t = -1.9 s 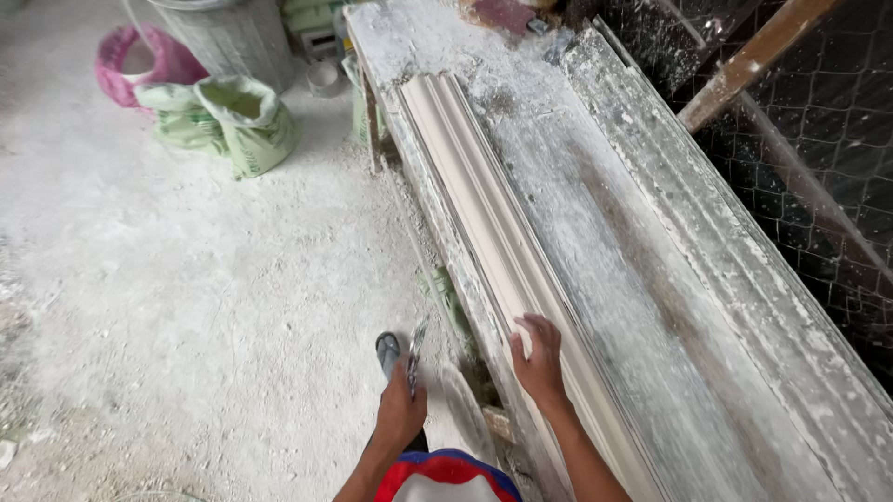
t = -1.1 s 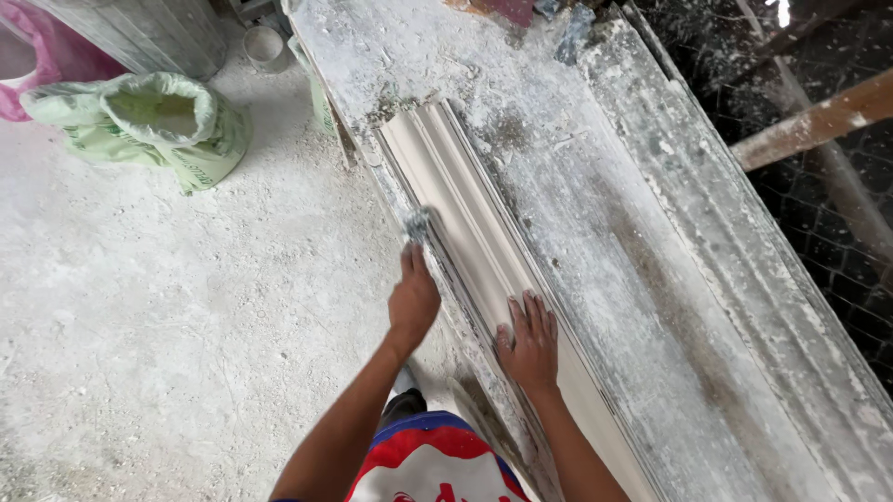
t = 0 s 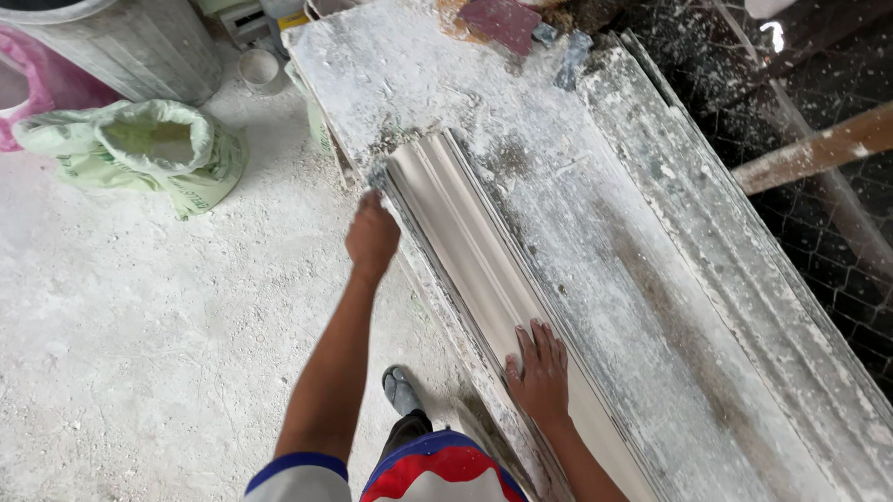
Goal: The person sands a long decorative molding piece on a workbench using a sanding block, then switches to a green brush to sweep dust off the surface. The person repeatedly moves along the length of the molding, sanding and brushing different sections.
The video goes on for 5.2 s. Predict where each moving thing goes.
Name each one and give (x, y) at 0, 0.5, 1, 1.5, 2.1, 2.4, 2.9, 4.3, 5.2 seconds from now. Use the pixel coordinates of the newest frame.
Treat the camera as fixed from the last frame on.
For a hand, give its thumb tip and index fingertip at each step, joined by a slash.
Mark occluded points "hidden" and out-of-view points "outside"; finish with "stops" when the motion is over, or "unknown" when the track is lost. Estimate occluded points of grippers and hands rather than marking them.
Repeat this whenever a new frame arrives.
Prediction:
metal putty knife: (375, 188) (410, 245) (270, 385) (260, 447) (429, 287) (455, 296) (474, 318) (473, 301) (569, 497)
left hand: (389, 228)/(383, 218) (410, 261)/(401, 233) (282, 407)/(266, 398) (272, 462)/(256, 455) (402, 282)/(414, 285) (427, 287)/(437, 295) (449, 309)/(460, 314) (446, 295)/(459, 297) (539, 483)/(551, 485)
right hand: (512, 359)/(522, 331) (512, 364)/(523, 334) (524, 445)/(534, 420) outside (513, 452)/(546, 466) (512, 421)/(539, 439) (456, 388)/(474, 394) (445, 489)/(450, 482) outside

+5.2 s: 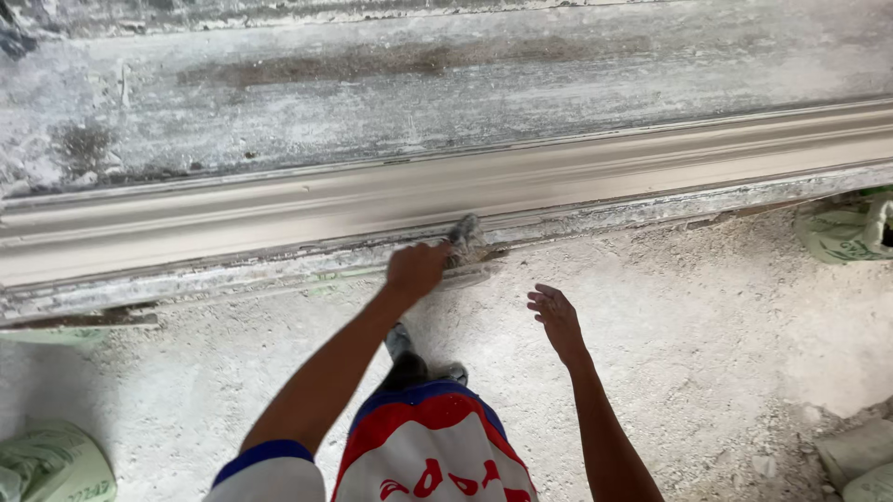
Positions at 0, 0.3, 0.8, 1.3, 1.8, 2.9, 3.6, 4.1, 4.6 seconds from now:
metal putty knife: (455, 237) (346, 259) (451, 237) (498, 213) (476, 217) (633, 195) (668, 192) (714, 167) (705, 173)
left hand: (433, 260)/(442, 249) (327, 283)/(339, 270) (436, 259)/(444, 249) (481, 233)/(488, 225) (465, 232)/(470, 222) (625, 216)/(624, 210) (656, 212)/(659, 208) (703, 185)/(705, 180) (702, 189)/(697, 185)
right hand: (541, 298)/(538, 289) (580, 324)/(576, 314) (504, 281)/(502, 265) (520, 293)/(520, 284) (561, 310)/(561, 301) (725, 199)/(730, 182) (711, 202)/(718, 187) (739, 224)/(741, 215) (838, 222)/(837, 214)

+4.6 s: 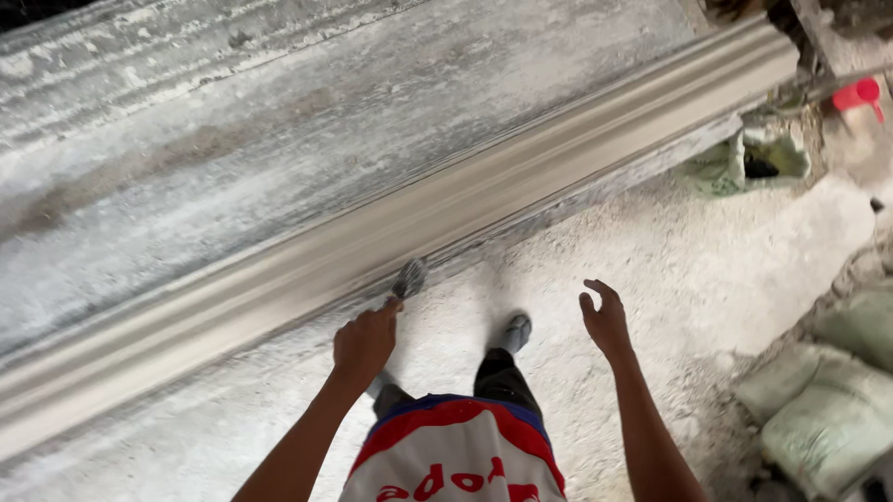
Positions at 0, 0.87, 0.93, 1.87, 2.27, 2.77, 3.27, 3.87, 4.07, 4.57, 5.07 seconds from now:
metal putty knife: (403, 287) (486, 257) (510, 249) (632, 212) (679, 202) (652, 206) (713, 169) (804, 124) (802, 123) (827, 103) (785, 112)
left hand: (396, 312)/(400, 300) (479, 281)/(484, 278) (505, 274)/(509, 267) (624, 238)/(628, 225) (677, 225)/(677, 216) (656, 226)/(649, 217) (714, 189)/(710, 184) (798, 148)/(796, 146) (807, 142)/(808, 136) (823, 124)/(815, 121) (797, 120)/(790, 116)
right hand: (581, 292)/(585, 278) (614, 206)/(631, 170) (615, 206)/(632, 169) (669, 225)/(677, 202) (726, 213)/(724, 202) (779, 155)/(763, 154) (784, 149)/(766, 147) (798, 149)/(783, 145) (816, 154)/(797, 155) (826, 159)/(808, 163) (848, 159)/(829, 162)

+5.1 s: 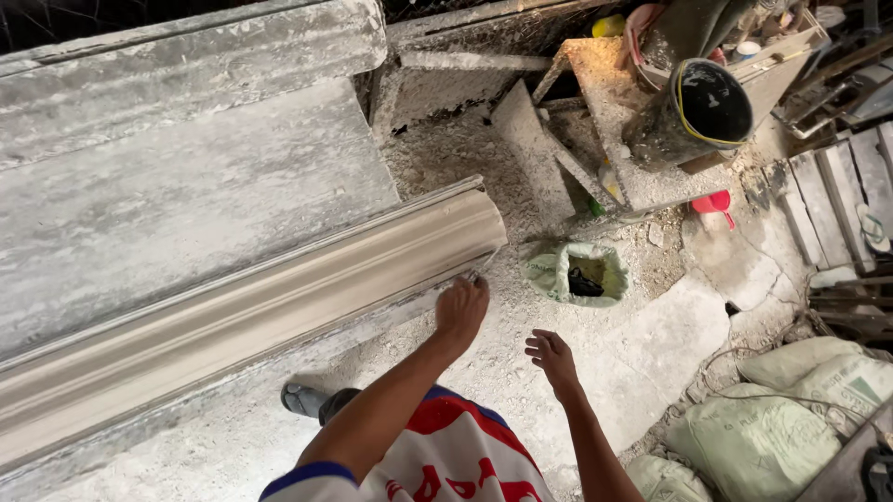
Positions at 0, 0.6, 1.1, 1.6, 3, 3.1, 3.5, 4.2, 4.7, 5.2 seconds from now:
metal putty knife: (476, 273) (469, 311) (111, 479) outside outside outside hidden outside outside hidden
left hand: (483, 286)/(481, 279) (462, 323)/(483, 306) (142, 492)/(109, 487) outside outside outside unknown
right hand: (538, 337)/(531, 331) (496, 319)/(489, 314) (291, 373)/(283, 358) outside/(87, 489) outside outside unknown

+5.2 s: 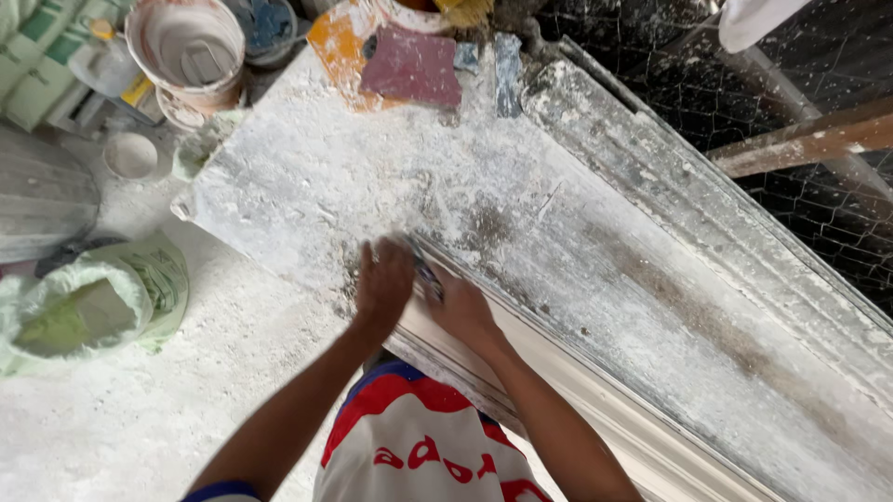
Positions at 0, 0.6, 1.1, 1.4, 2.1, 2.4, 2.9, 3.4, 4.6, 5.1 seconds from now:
metal putty knife: (423, 269) (474, 288) (495, 298) (416, 242) (456, 259) (528, 304) (505, 281) (438, 256) (559, 337) (553, 322)
left hand: (389, 287)/(404, 246) (428, 304)/(421, 273) (428, 305)/(424, 274) (415, 290)/(419, 277) (431, 261)/(450, 246) (502, 307)/(513, 291) (472, 284)/(492, 269) (393, 238)/(432, 243) (530, 330)/(546, 325) (535, 318)/(528, 314)
right hand: (423, 293)/(430, 259) (482, 306)/(483, 293) (508, 309)/(499, 304) (426, 275)/(426, 265) (608, 408)/(640, 413) (611, 406)/(649, 417) (610, 408)/(644, 421) (611, 409)/(644, 422) (607, 411)/(639, 422) (608, 416)/(640, 427)

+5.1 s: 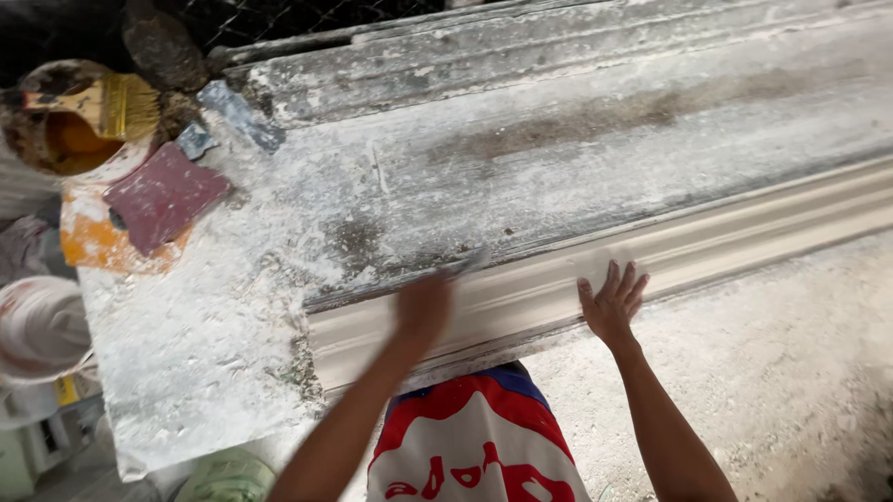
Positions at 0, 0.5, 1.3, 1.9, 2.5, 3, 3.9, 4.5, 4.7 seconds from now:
metal putty knife: (463, 268) (429, 288) (482, 258) (540, 248) (674, 224) (687, 225) (674, 221) (699, 216) (687, 227)
left hand: (447, 281)/(442, 281) (388, 309)/(417, 288) (486, 265)/(474, 249) (533, 259)/(527, 242) (660, 243)/(652, 218) (652, 242)/(665, 233) (650, 238)/(658, 230) (660, 238)/(672, 223) (675, 238)/(687, 223)
right hand: (582, 281)/(616, 261) (584, 282)/(618, 261) (710, 257)/(741, 226) (711, 258)/(746, 223) (708, 262)/(742, 228) (711, 257)/(744, 222) stops

